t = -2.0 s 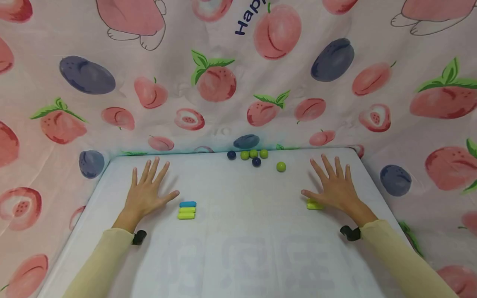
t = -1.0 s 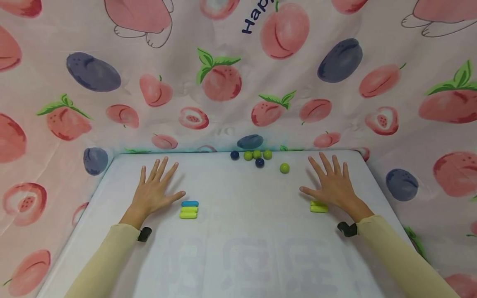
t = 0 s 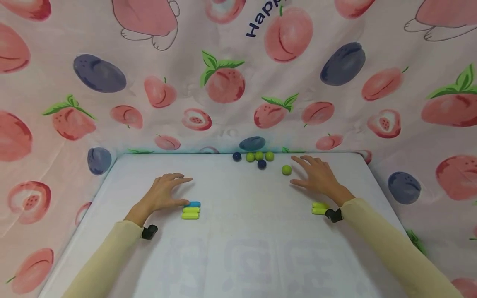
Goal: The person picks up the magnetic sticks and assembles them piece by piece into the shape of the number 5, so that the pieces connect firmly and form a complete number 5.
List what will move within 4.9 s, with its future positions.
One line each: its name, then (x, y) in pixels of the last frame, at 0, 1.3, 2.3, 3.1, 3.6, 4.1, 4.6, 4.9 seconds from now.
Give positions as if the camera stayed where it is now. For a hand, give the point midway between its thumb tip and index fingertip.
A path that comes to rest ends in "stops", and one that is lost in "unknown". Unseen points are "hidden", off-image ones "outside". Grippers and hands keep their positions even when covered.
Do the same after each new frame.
light blue magnetic stick: (193, 204) (191, 200) (193, 197) (212, 191) (222, 188) (233, 187) (242, 187) (246, 186)
green magnetic ball: (286, 170) (288, 170) (286, 173) (277, 181) (272, 184) (267, 186) stops
left hand: (192, 191) (193, 200) (195, 198) (212, 192) (224, 189) (234, 187) (243, 188) (246, 187)
right hand: (293, 170) (288, 171) (287, 173) (278, 181) (272, 184) (267, 186) stops

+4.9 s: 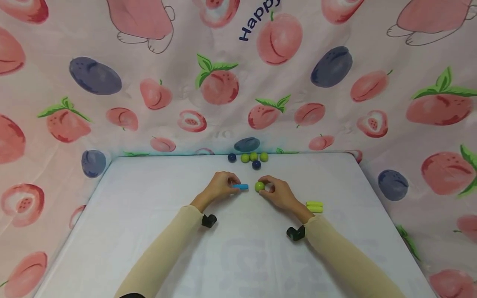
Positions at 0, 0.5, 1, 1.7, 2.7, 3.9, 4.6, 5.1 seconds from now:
left hand: (241, 187) (246, 187) (248, 187) (248, 185) (234, 157) (234, 156) (232, 159) (232, 163)

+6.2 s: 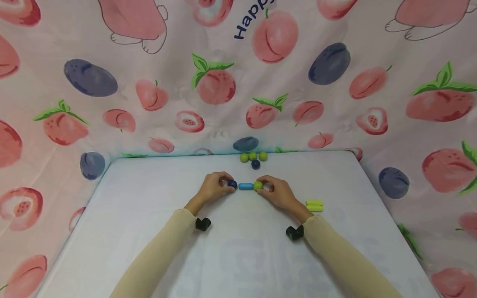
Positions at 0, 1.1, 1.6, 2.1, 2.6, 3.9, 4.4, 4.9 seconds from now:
left hand: (235, 184) (237, 186) (237, 186) (237, 186) (229, 185) (193, 207) stops

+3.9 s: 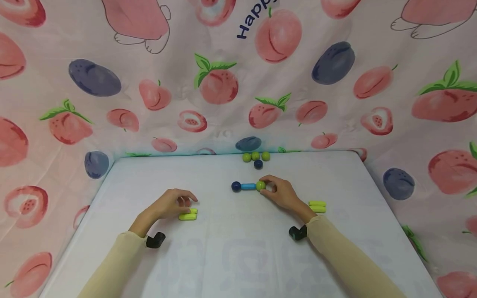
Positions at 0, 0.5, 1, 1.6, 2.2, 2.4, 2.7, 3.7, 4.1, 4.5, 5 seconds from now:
yellow-green magnetic stick: (189, 211) (189, 205) (189, 204) (191, 203) (202, 200) (207, 200) (219, 200) (232, 196) (235, 195) stops
left hand: (195, 206) (193, 204) (193, 205) (195, 203) (206, 201) (210, 201) (223, 200) (236, 194) stops

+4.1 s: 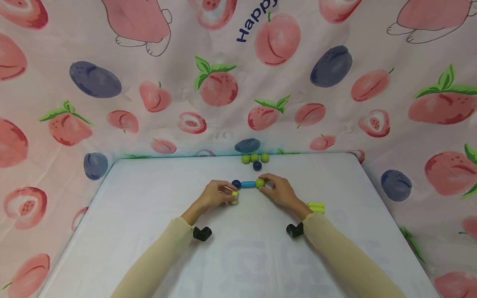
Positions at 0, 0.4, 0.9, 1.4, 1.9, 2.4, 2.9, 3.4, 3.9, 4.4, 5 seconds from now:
left hand: (238, 195) (238, 195) (238, 193) (239, 193) (240, 194) (240, 194) (241, 195) (239, 185) (251, 166) (258, 163) (260, 164)

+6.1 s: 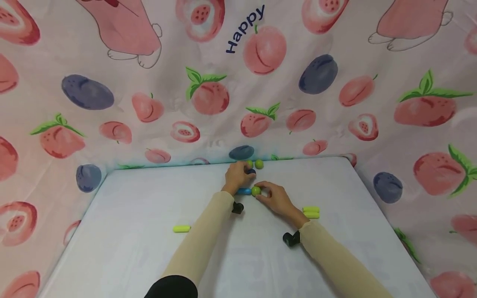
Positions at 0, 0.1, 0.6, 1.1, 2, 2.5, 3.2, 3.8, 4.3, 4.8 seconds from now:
dark blue magnetic ball: (251, 172) (251, 172) (251, 172) (243, 168) (229, 185) (226, 204) (226, 214) stops
left hand: (254, 172) (254, 172) (254, 172) (247, 168) (232, 184) (229, 203) (230, 213) stops
right hand: (257, 191) (257, 191) (257, 191) (256, 191) (256, 191) (256, 190) (255, 191) (251, 182) (236, 194) (231, 201)

